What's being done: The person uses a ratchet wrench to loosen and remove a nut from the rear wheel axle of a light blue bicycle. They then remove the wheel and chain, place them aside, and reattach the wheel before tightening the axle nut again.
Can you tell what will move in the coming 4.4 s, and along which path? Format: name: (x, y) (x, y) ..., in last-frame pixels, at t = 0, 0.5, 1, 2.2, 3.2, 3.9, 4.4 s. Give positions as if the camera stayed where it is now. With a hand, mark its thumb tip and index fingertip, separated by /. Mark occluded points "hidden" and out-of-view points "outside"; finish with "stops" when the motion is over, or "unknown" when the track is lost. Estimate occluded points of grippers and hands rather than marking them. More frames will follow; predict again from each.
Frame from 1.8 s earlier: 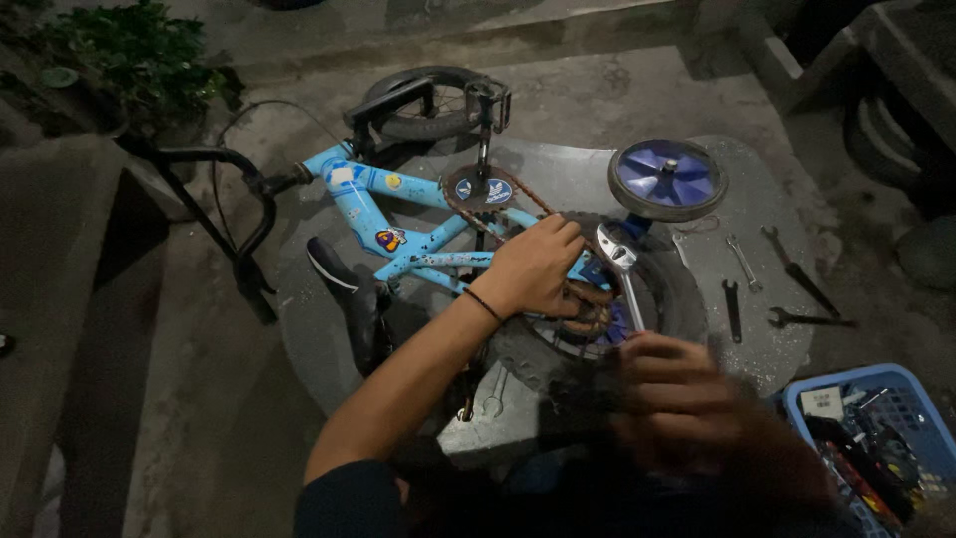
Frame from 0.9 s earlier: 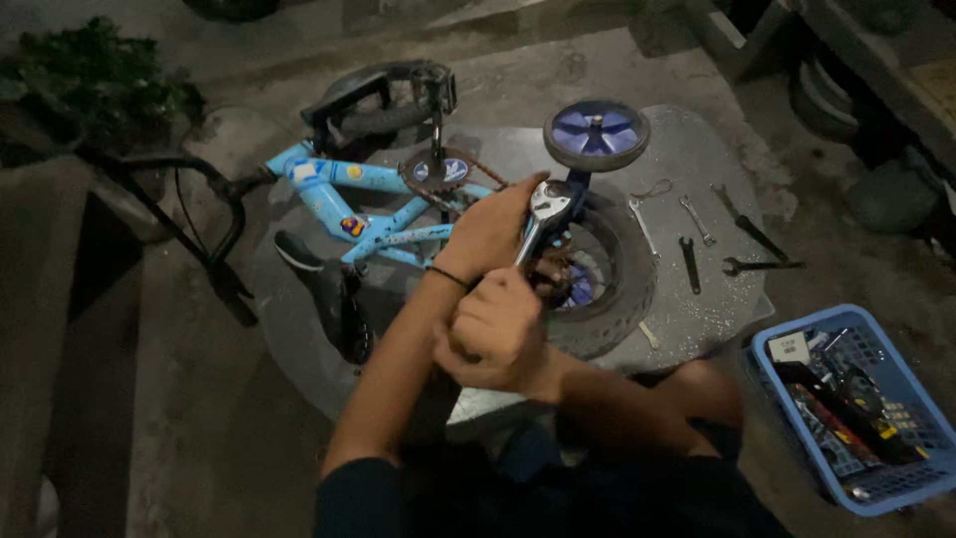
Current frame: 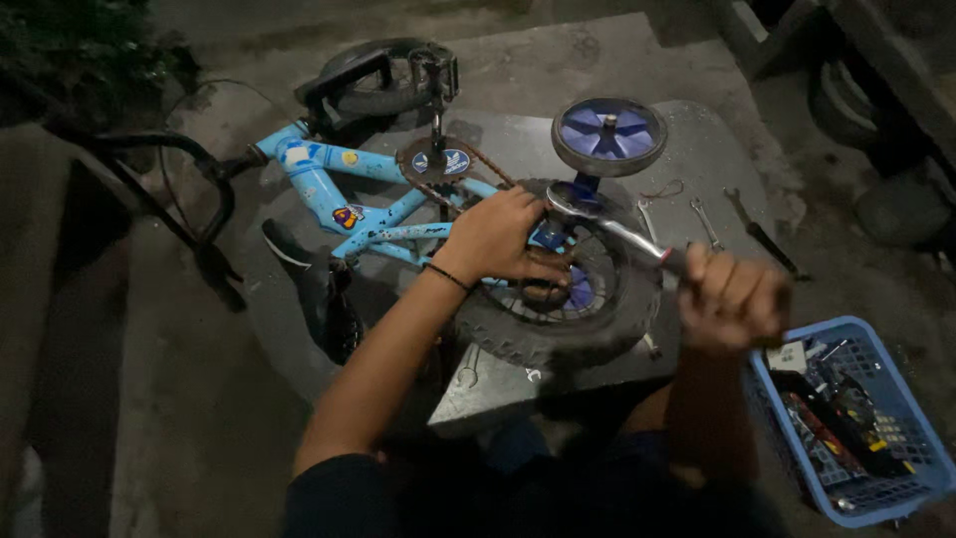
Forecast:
ratchet wrench with red and black handle: (645, 247) (520, 261) (633, 259) (536, 262) (588, 267) (604, 268) (635, 190)
left hand: (562, 282)/(546, 213) (558, 275)/(547, 218) (559, 278)/(551, 222) (553, 263)/(538, 223) (556, 271)/(543, 216) (554, 276)/(545, 223) (559, 281)/(537, 229)
right hand: (747, 309)/(738, 314) (403, 326)/(433, 339) (740, 351)/(731, 360) (454, 348)/(482, 358) (563, 366)/(583, 378) (687, 379)/(657, 375) (781, 152)/(759, 172)

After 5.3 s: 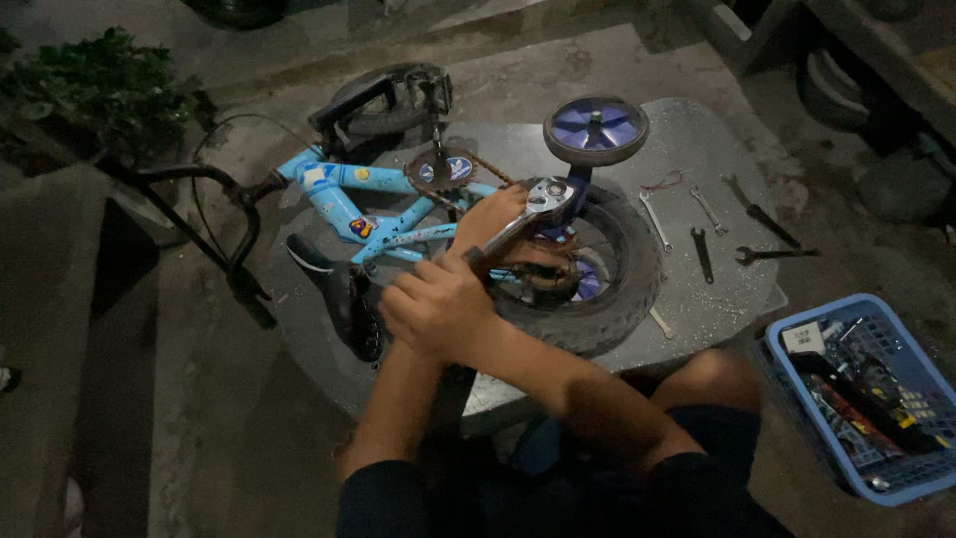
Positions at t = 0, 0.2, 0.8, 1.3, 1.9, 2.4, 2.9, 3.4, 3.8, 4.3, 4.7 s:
ratchet wrench with red and black handle: (490, 245) (481, 233) (528, 254) (603, 258) (637, 200) (616, 183) (577, 258) (476, 228) (532, 251) (628, 237) (642, 200)
left hand: (558, 263)/(549, 215) (567, 268)/(557, 210) (540, 240)/(534, 221) (560, 263)/(549, 211) (563, 271)/(546, 214) (559, 271)/(538, 220) (563, 256)/(551, 213) (566, 271)/(565, 210) (543, 247)/(544, 224) (564, 261)/(556, 211) (563, 267)/(553, 213)
right hand: (384, 310)/(402, 305) (373, 276)/(383, 272) (442, 354)/(468, 352) (654, 298)/(673, 309) (764, 157)/(759, 191) (702, 128)/(706, 155) (558, 371)/(579, 369) (372, 263)/(379, 255) (432, 344)/(460, 340) (739, 315)/(709, 324) (761, 185)/(752, 204)

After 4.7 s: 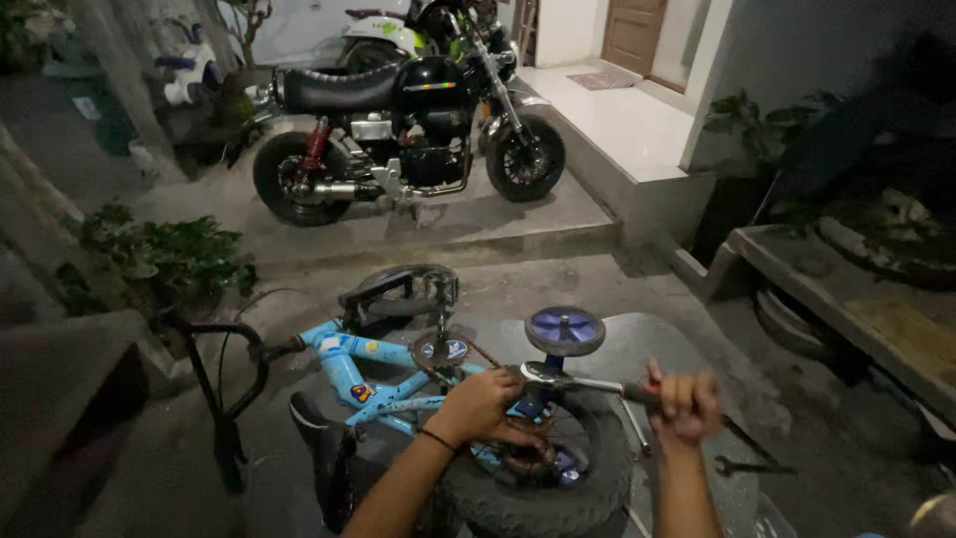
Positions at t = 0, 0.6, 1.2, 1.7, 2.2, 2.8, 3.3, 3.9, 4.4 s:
ratchet wrench with red and black handle: (605, 386) (602, 401) (469, 388) (516, 419) (612, 397) (611, 408) (476, 388) (506, 406) (606, 402)
left hand: (533, 442)/(525, 389) (533, 440)/(529, 393) (533, 432)/(537, 387) (526, 425)/(531, 389) (539, 443)/(529, 393) (539, 441)/(522, 398) (525, 425)/(528, 393) (524, 416)/(533, 385) (536, 445)/(525, 395)
right hand: (701, 382)/(699, 398) (700, 409)/(691, 431) (367, 420)/(390, 409) (427, 502)/(464, 501) (720, 404)/(712, 431) (721, 428)/(710, 448) (381, 412)/(392, 401) (417, 491)/(441, 478) (723, 423)/(709, 443)

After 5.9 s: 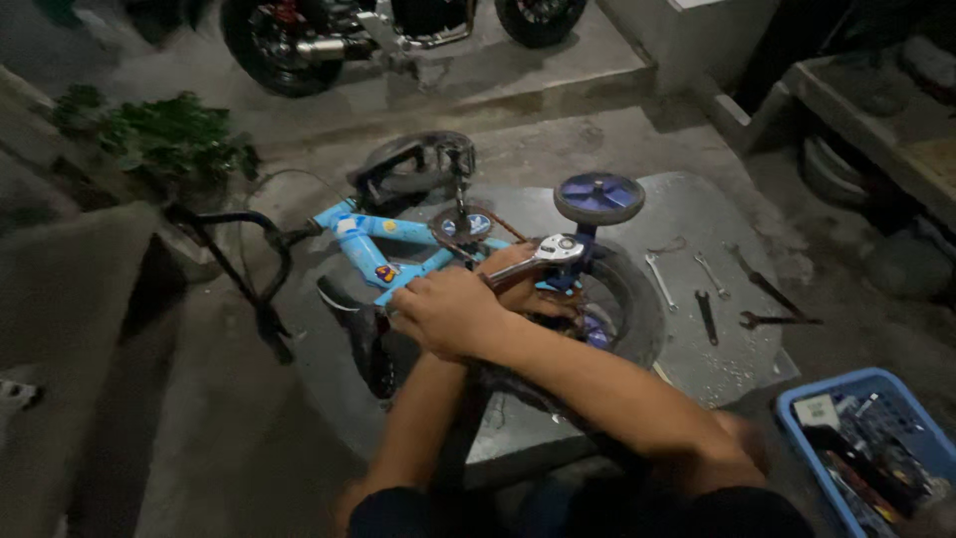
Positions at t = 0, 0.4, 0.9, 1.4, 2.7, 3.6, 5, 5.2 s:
ratchet wrench with red and black handle: (502, 275) (565, 303) (644, 284) (628, 235) (586, 313) (639, 269) (644, 280) (623, 237)
left hand: (565, 316)/(570, 267) (554, 306)/(554, 273) (569, 315)/(556, 266) (570, 316)/(551, 270) (563, 319)/(555, 278) (572, 320)/(554, 271) (566, 319)/(544, 278) (562, 320)/(538, 280)
right hand: (399, 323)/(406, 308) (510, 402)/(552, 406) (759, 302)/(751, 321) (701, 189)/(700, 207) (580, 436)/(593, 423) (755, 268)/(748, 290) (775, 293)/(760, 311) (720, 185)/(720, 203)

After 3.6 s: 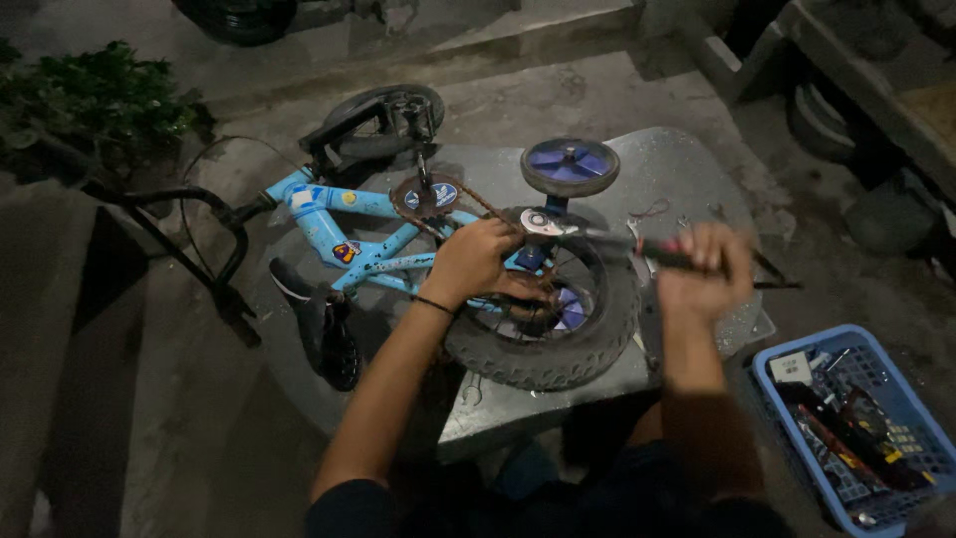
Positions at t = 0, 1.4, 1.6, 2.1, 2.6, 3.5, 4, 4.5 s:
ratchet wrench with red and black handle: (615, 241) (619, 253) (601, 205) (614, 221) (509, 278) (517, 280) (611, 220) (580, 189)
left hand: (543, 296)/(526, 245) (538, 295)/(515, 252) (535, 296)/(509, 254) (542, 291)/(520, 245) (542, 287)/(537, 237) (529, 283)/(525, 242) (536, 293)/(507, 253) (535, 293)/(512, 251)
right hand: (735, 238)/(726, 261) (753, 266)/(737, 284) (702, 147)/(702, 167) (714, 185)/(713, 206) (436, 369)/(454, 355) (436, 374)/(478, 372) (728, 205)/(700, 216) (642, 137)/(625, 148)

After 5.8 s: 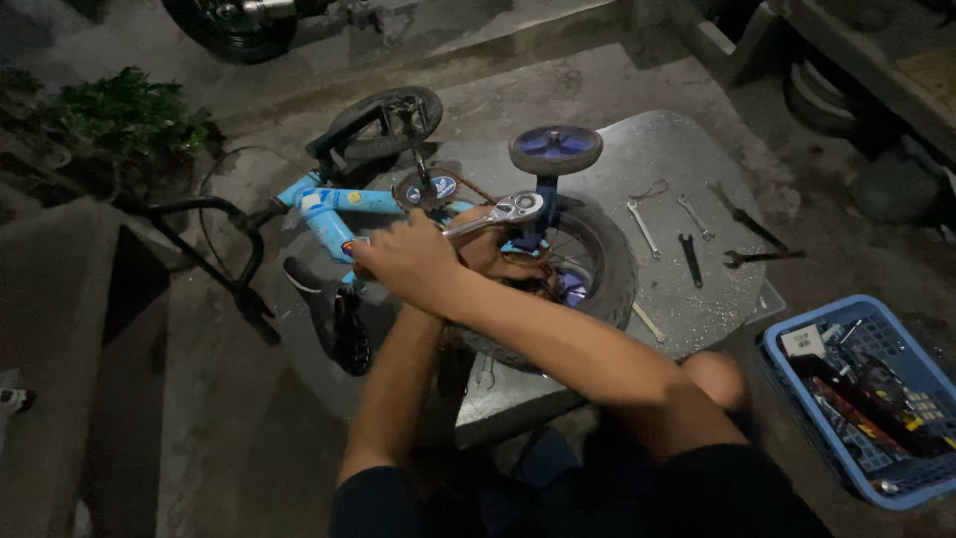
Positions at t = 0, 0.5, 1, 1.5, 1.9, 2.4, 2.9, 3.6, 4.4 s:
ratchet wrench with red and black handle: (463, 230) (609, 240) (571, 181) (568, 274) (459, 228) (492, 259) (613, 204) (614, 234) (461, 213)
right hand: (365, 266)/(371, 260) (666, 262)/(667, 261) (625, 121)/(606, 133) (579, 359)/(592, 345) (356, 247)/(362, 243) (407, 348)/(417, 338) (715, 177)/(699, 179) (712, 242)/(717, 239) (374, 222)/(372, 209)

